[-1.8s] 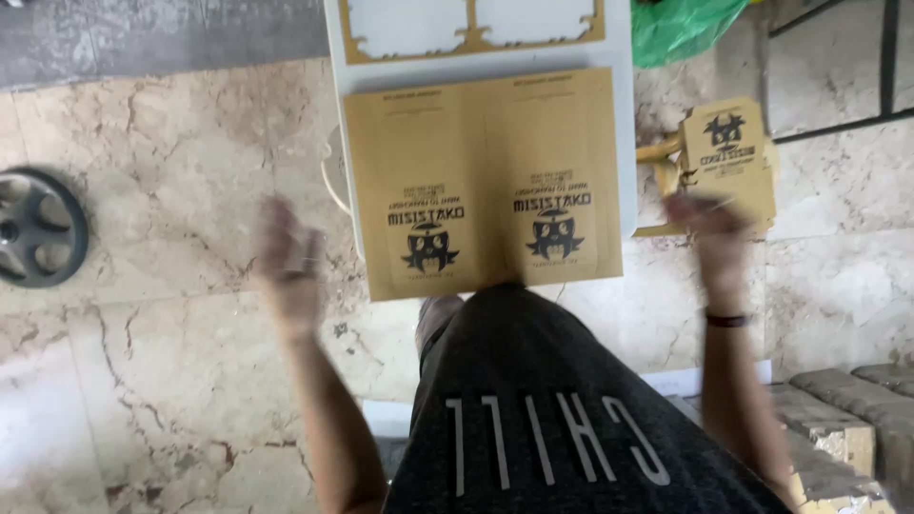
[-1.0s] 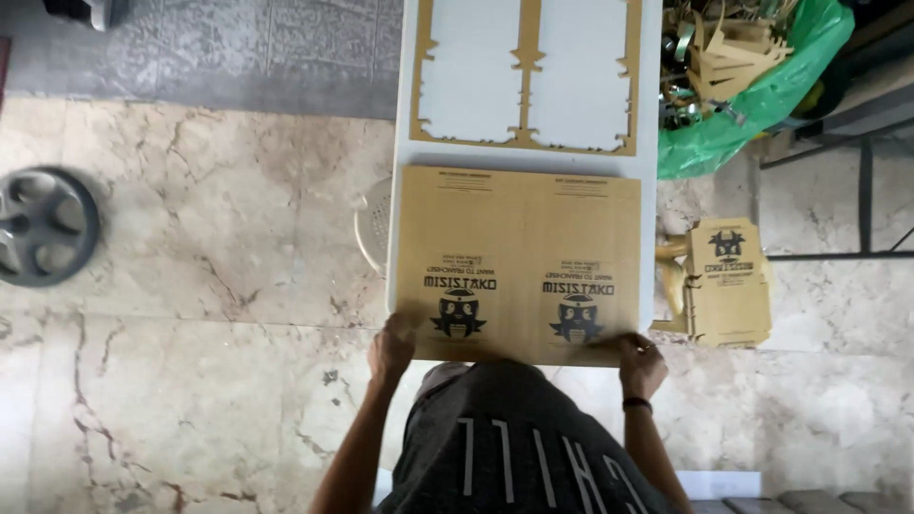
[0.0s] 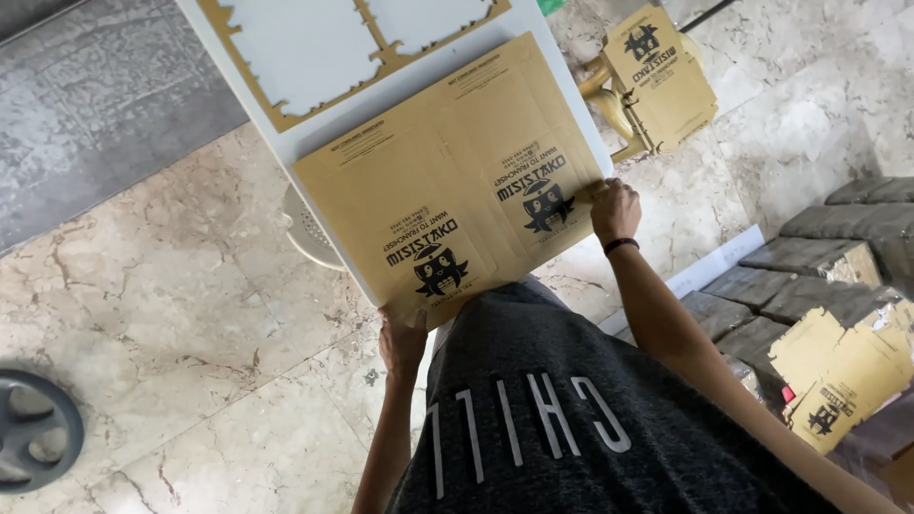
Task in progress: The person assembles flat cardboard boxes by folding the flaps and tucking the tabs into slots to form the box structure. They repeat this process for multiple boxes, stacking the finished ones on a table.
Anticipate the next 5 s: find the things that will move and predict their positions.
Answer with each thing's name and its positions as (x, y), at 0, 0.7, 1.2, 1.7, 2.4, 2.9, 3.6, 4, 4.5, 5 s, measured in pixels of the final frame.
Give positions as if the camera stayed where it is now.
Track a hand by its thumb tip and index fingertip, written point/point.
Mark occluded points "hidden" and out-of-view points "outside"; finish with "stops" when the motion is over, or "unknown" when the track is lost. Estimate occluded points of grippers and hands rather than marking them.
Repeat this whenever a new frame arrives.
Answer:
printed brown die-cut cardboard sheet: (454, 183) (455, 181) (464, 184) (480, 207) (486, 204) (488, 201) (504, 198) (505, 194) (487, 200) (495, 198)
left hand: (427, 308)/(388, 307) (421, 313)/(384, 304) (422, 320)/(392, 309) (418, 342)/(401, 328) (595, 245)/(586, 189) (580, 239)/(588, 184) (607, 217)/(583, 187) (570, 195)/(580, 137) (585, 143)/(530, 106) (590, 159)/(541, 114)
right hand: (598, 194)/(600, 187) (595, 195)/(612, 166) (597, 196)/(599, 199) (618, 217)/(619, 233) (610, 240)/(608, 258) (614, 226)/(611, 245) (653, 193)/(637, 213) (606, 179)/(630, 208) (592, 163)/(591, 185) (599, 146)/(593, 179)

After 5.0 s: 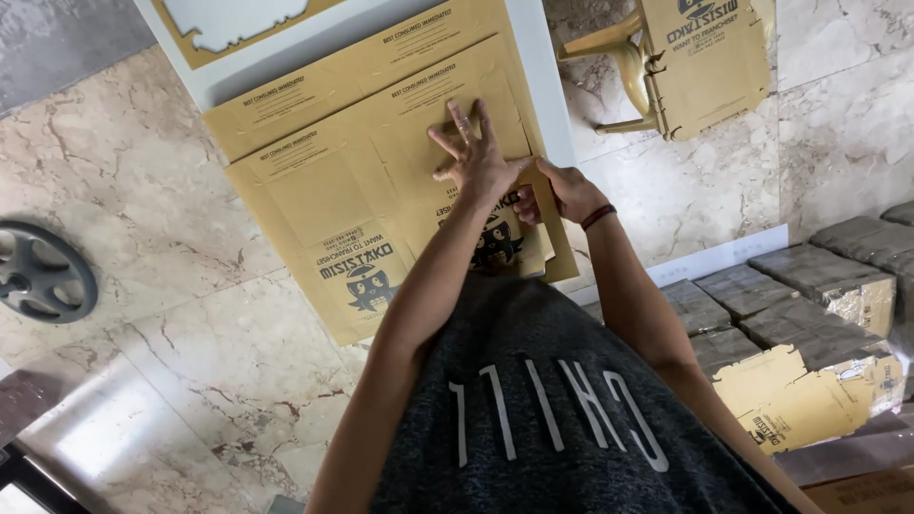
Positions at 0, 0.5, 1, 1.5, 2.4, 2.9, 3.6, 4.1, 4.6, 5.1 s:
printed brown die-cut cardboard sheet: (407, 193) (405, 197) (409, 185) (403, 207) (396, 207) (395, 203) (400, 202) (404, 207) (404, 204) (392, 185)
left hand: (527, 166)/(477, 102) (515, 171)/(479, 104) (498, 163)/(481, 110) (514, 164)/(516, 130) (486, 69)/(489, 22) (475, 74)/(492, 71) (503, 85)/(507, 79) (503, 81)/(507, 74) (503, 96)/(510, 76) (494, 75)/(492, 9)
right hand: (525, 162)/(517, 194) (541, 155)/(529, 181) (535, 175)/(529, 139) (498, 127)/(524, 160) (492, 85)/(498, 105) (502, 62)/(493, 93) (485, 63)/(501, 98) (497, 70)/(502, 99) (490, 77)/(501, 106) (490, 58)/(493, 83)

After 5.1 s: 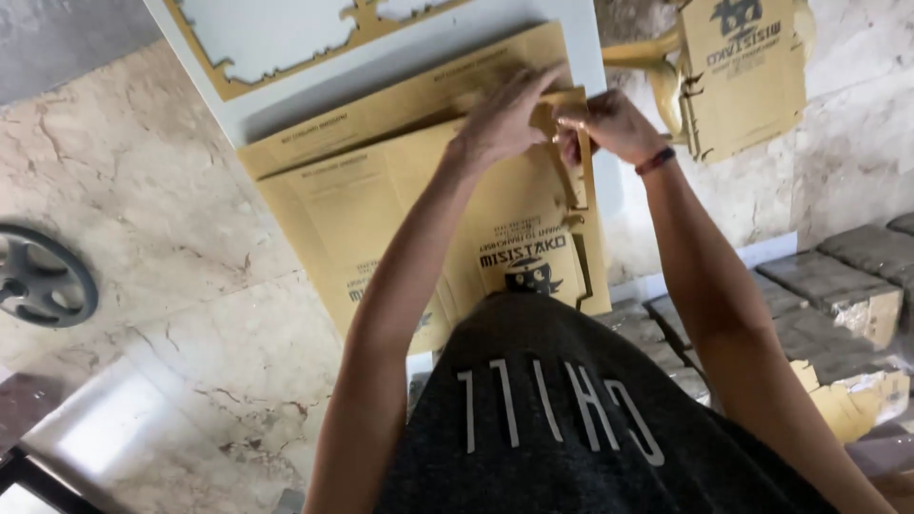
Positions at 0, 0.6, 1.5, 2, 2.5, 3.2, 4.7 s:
printed brown die-cut cardboard sheet: (446, 236) (450, 237) (446, 221) (452, 225) (437, 235) (453, 233) (430, 256)
left hand: (552, 122)/(565, 66) (467, 244)/(498, 183) (479, 176)/(504, 134) (483, 178)/(509, 129) (471, 241)/(482, 223) (441, 327)/(459, 272) (332, 336)/(345, 326)
right hand: (558, 114)/(558, 138) (534, 93)/(537, 98) (500, 119)/(523, 117) (519, 98)/(559, 81) (654, 274)/(642, 274) (436, 335)/(440, 334) (342, 394)/(356, 391)

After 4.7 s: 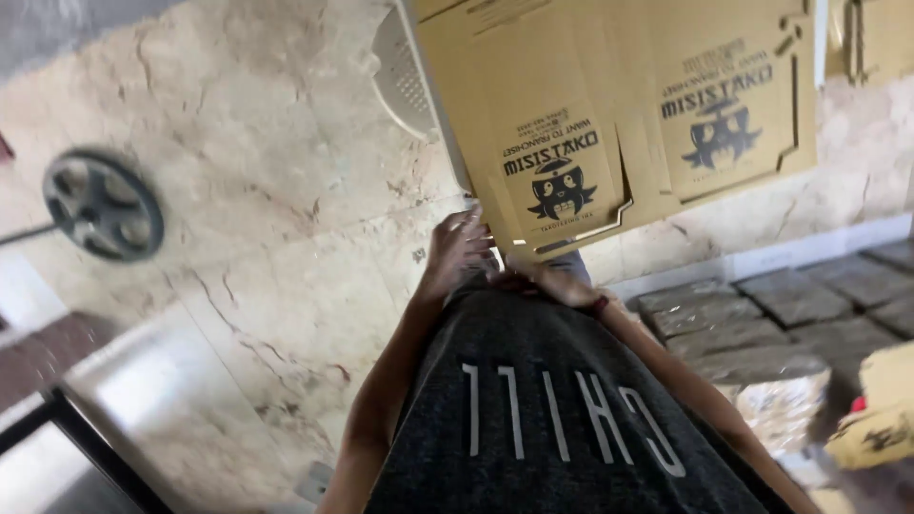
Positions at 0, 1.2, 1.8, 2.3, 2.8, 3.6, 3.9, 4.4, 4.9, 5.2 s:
printed brown die-cut cardboard sheet: (617, 100) (615, 77) (614, 76) (601, 68) (606, 70) (621, 72) (627, 81) (615, 93) stops
left hand: (478, 203)/(475, 211) (467, 157)/(488, 173) (499, 141)/(503, 161) (451, 133)/(482, 148) (478, 135)/(495, 155) (476, 118)/(489, 124) (487, 202)/(498, 188) (531, 234)/(544, 230) (503, 235)/(515, 234) (573, 175)/(559, 164)
right hand: (491, 264)/(498, 271) (478, 163)/(525, 168) (468, 135)/(509, 148) (454, 129)/(493, 161) (457, 124)/(500, 147) (468, 115)/(489, 118) (502, 109)/(530, 128) (656, 141)/(672, 173) (628, 169)/(651, 188) (619, 168)/(634, 187)

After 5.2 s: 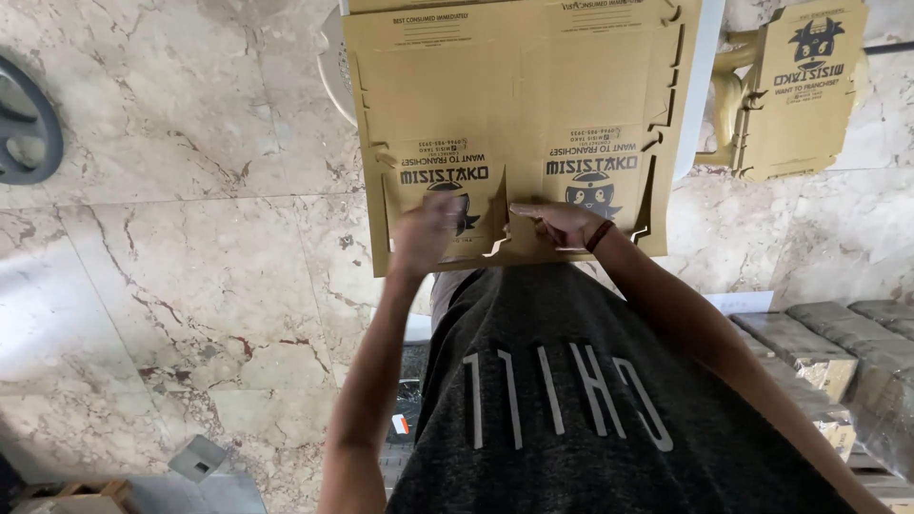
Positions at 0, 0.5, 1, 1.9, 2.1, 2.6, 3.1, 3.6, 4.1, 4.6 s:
printed brown die-cut cardboard sheet: (517, 138) (520, 138) (515, 140) (533, 136) (536, 131) (535, 127) (534, 118) (528, 118) (517, 133) (530, 137)
left hand: (462, 209)/(453, 196) (538, 245)/(522, 253) (503, 279)/(503, 269) (492, 138)/(464, 56) (509, 132)/(464, 60) (506, 154)/(467, 90) (494, 149)/(464, 81) (484, 158)/(465, 84) (463, 197)/(467, 147) (497, 273)/(485, 247)
right hand: (505, 212)/(523, 230) (505, 179)/(507, 180) (500, 172)/(500, 171) (509, 173)/(502, 196) (527, 158)/(505, 188) (523, 152)/(514, 183) (537, 139)/(523, 166) (543, 156)/(524, 182) (509, 166)/(503, 176) (511, 158)/(504, 181)

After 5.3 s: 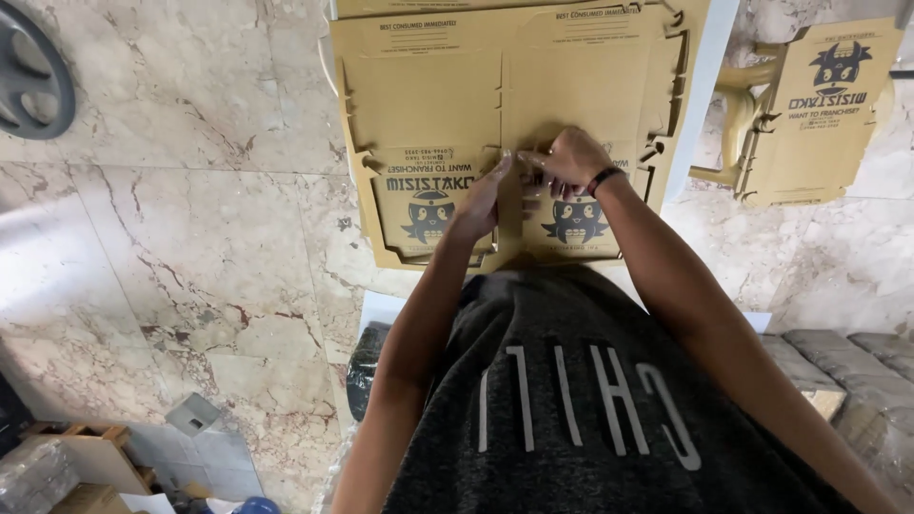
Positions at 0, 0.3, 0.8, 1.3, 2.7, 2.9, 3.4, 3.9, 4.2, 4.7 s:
printed brown die-cut cardboard sheet: (510, 146) (511, 143) (512, 134) (508, 129) (508, 139) (512, 140) (501, 150) (502, 168) (471, 175) (485, 189)
left hand: (517, 150)/(521, 167) (507, 147)/(525, 171) (525, 141)/(525, 146) (500, 142)/(509, 168) (494, 179)/(525, 188) (526, 246)/(503, 241) (496, 293)/(491, 253) (435, 68)/(425, 22) (365, 138)/(345, 106) (419, 256)/(416, 244)
right hand: (523, 156)/(545, 186) (518, 156)/(549, 187) (502, 130)/(536, 151) (492, 128)/(523, 155) (530, 128)/(532, 134) (583, 196)/(587, 201) (505, 252)/(486, 250) (478, 253)/(485, 246) (490, 258)/(509, 245) (562, 201)/(583, 173)

